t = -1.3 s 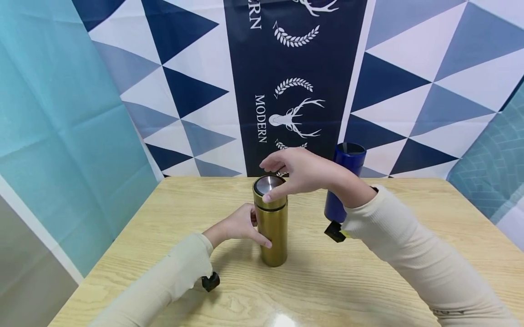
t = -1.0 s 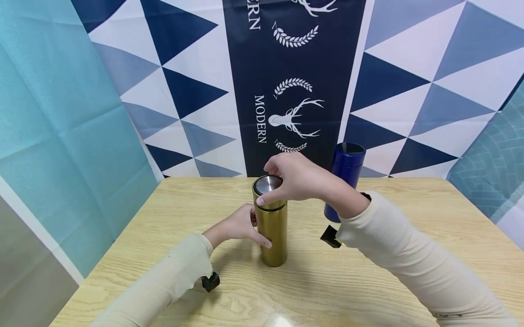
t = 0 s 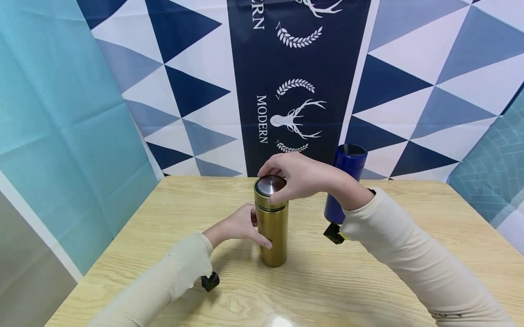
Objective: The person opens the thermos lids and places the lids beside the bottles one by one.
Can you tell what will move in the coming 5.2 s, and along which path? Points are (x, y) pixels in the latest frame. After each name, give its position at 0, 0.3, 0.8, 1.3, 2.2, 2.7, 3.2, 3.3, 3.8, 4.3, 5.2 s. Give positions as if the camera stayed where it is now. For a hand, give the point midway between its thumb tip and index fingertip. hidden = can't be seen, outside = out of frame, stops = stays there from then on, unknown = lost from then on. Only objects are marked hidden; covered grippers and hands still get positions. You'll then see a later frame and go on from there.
gold thermos lid: (271, 192) (271, 192) (271, 192) (271, 192) (271, 192) (273, 186) (288, 177) (292, 177) (314, 177) (321, 197) (335, 221)
right hand: (275, 188) (275, 188) (275, 190) (275, 190) (277, 194) (281, 186) (296, 177) (300, 176) (320, 175) (326, 195) (335, 219)

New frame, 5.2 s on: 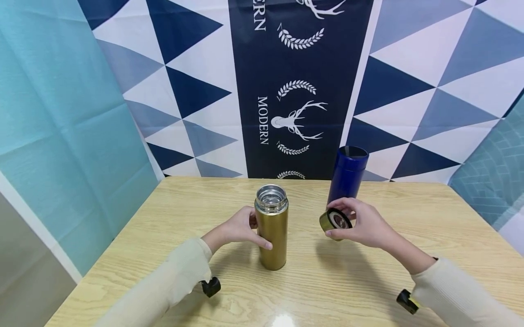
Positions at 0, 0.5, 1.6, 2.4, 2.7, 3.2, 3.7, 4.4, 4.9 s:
gold thermos bottle: (272, 234) (262, 226) (217, 203) (213, 204) stops
gold thermos lid: (336, 223) (351, 237) (369, 239) (371, 239) stops
left hand: (281, 235) (270, 227) (227, 204) (222, 202) (222, 201) (222, 201) (219, 205) (213, 232) (231, 246)
right hand: (336, 221) (352, 240) (373, 239) (372, 238) (370, 234) (366, 211) (369, 187) (364, 166) (363, 156)

